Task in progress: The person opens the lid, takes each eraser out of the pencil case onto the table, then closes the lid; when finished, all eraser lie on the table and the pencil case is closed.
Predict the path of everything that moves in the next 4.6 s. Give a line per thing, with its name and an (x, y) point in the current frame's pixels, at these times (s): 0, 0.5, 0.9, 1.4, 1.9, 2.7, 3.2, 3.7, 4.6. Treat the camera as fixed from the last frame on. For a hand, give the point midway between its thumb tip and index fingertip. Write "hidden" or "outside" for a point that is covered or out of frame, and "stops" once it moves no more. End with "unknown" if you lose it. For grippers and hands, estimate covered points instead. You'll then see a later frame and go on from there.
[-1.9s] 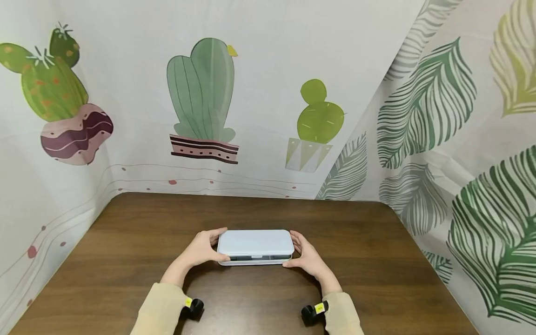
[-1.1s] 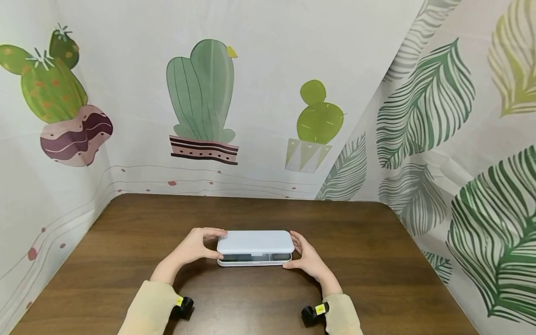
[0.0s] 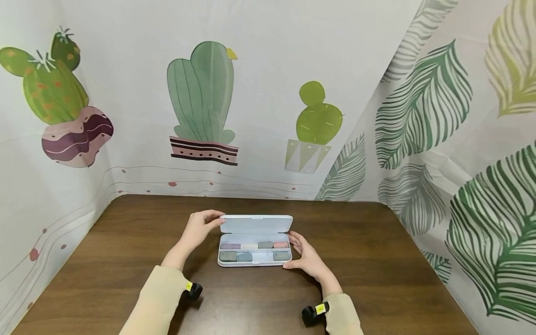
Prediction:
left hand: (225, 219) (224, 218) (224, 220) (224, 220) (224, 222) (227, 227) (236, 243) stops

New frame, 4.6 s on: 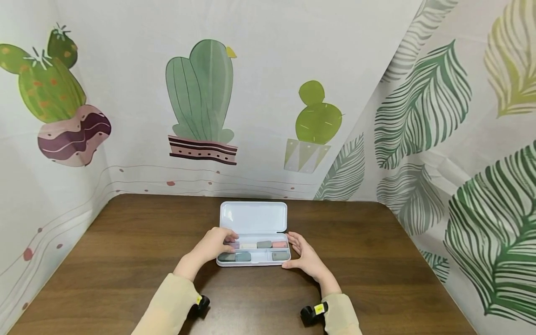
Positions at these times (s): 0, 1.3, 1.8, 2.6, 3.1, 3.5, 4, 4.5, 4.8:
purple eraser: (234, 245) (215, 234) (207, 244) stops
left hand: (237, 245) (219, 233) (212, 243) (213, 244) (213, 243) (214, 239) (228, 234) (245, 241) (249, 244)

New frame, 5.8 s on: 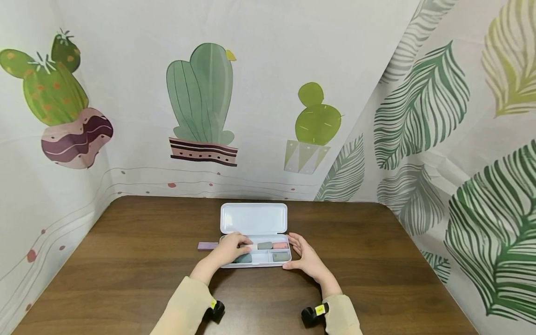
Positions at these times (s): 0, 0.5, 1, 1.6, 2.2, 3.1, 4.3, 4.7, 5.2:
white eraser: (252, 247) (252, 246) (251, 246) (252, 246) (237, 238) (193, 239) (192, 245) stops
left hand: (252, 248) (252, 248) (252, 247) (252, 246) (240, 238) (194, 237) (193, 243) (194, 244) (205, 234)

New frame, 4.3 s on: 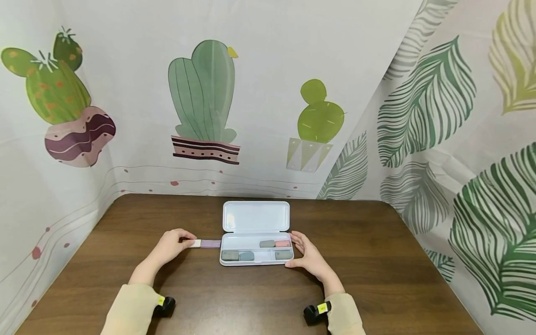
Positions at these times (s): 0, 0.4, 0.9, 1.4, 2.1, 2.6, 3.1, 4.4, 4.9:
left hand: (195, 242) (196, 242) (207, 232) (241, 236) (267, 244) stops

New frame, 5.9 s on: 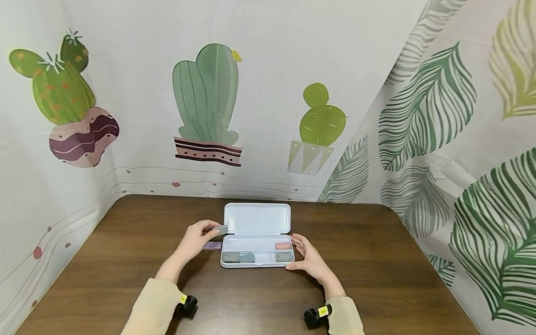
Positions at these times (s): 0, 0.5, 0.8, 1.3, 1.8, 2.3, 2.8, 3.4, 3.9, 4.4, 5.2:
gray eraser: (221, 230) (192, 233) (178, 237) (175, 245) stops
left hand: (220, 230) (189, 232) (176, 236) (172, 244) (174, 244) (175, 243) (176, 243) (174, 240) (190, 233) (221, 234) (269, 242)

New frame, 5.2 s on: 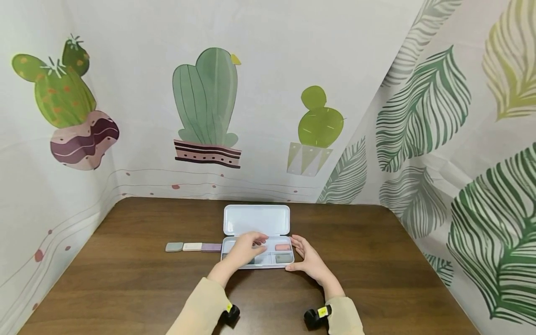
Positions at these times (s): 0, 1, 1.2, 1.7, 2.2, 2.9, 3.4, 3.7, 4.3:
pink eraser: (282, 247) (283, 247) (283, 247) (283, 247) (283, 246) (284, 246) (278, 245) (267, 243) (234, 240)
left hand: (268, 244) (287, 246) (287, 247) (288, 247) (288, 247) (287, 247) (282, 244) (271, 241) (235, 238)

